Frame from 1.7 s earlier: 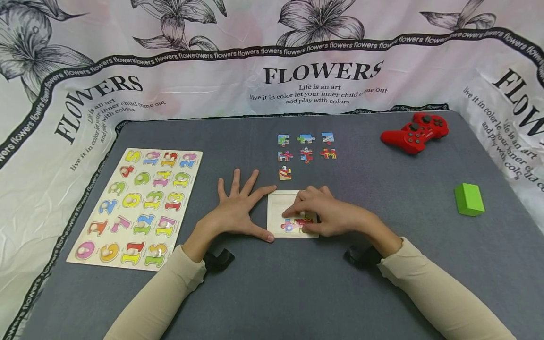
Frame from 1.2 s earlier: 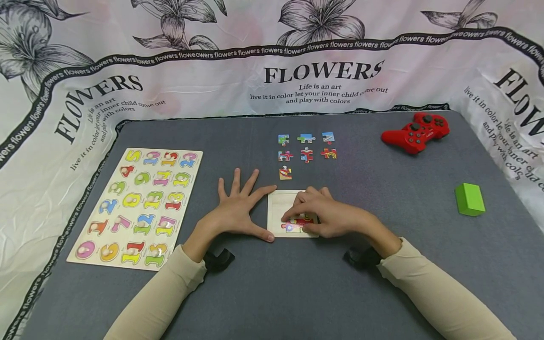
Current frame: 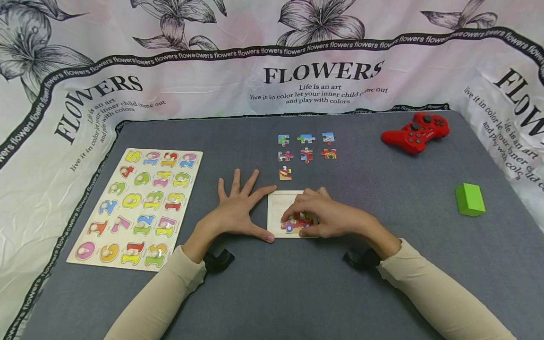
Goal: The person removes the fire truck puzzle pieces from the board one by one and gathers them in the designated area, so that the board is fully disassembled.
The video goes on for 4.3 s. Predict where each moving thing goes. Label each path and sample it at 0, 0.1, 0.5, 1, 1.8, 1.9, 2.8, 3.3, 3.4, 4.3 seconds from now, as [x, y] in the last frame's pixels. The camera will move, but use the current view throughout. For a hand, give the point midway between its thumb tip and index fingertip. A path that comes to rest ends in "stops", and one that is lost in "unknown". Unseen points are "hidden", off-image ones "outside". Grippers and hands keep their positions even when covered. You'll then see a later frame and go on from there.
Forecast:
red jigsaw piece with wheel and side tabs: [291, 225] [291, 225] [291, 226] [291, 225] [299, 204] [301, 200] [308, 180] [307, 177] stops
right hand: [297, 228] [296, 228] [295, 229] [294, 226] [303, 204] [305, 201] [311, 180] [310, 178] stops

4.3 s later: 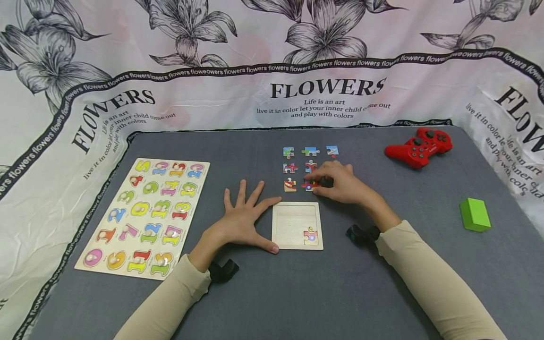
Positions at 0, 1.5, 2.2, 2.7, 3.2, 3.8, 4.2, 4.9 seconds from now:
right hand: [313, 186] [313, 220] [311, 230] [312, 239] [314, 240] [314, 239] [313, 239] [312, 230]

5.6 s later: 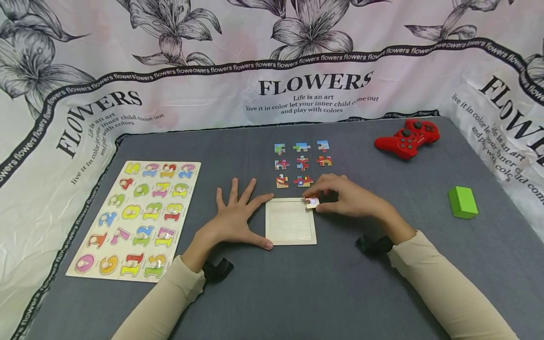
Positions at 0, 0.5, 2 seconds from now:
corner jigsaw piece with wheel: [312, 202] [324, 190] [327, 180]
right hand: [313, 203] [325, 191] [328, 180]

